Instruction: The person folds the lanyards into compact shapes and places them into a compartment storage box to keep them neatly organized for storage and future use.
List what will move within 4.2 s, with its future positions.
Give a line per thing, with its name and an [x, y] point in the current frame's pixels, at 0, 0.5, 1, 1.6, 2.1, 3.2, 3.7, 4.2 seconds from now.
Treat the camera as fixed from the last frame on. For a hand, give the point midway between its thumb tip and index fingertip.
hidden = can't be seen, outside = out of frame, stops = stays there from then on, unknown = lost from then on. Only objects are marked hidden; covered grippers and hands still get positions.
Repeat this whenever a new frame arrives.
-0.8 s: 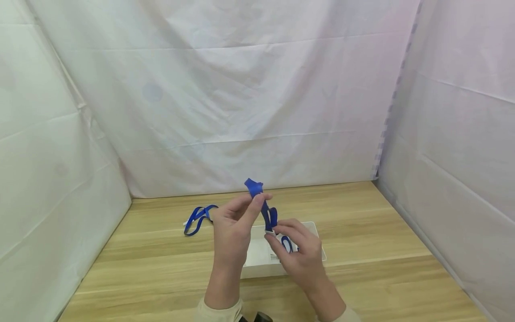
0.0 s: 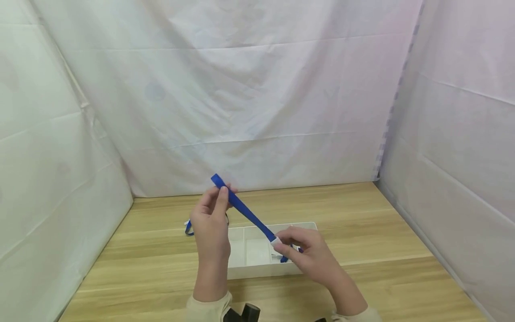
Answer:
blue lanyard with white clip: [246, 211] [247, 214] [253, 208] [254, 207] [259, 215] [289, 235] [287, 239] [282, 222]
left hand: [228, 187] [225, 188] [235, 189] [236, 189] [249, 196] [279, 210] [281, 215] [281, 223]
right hand: [275, 248] [279, 244] [284, 241] [285, 241] [288, 244] [285, 221] [284, 225] [282, 226]

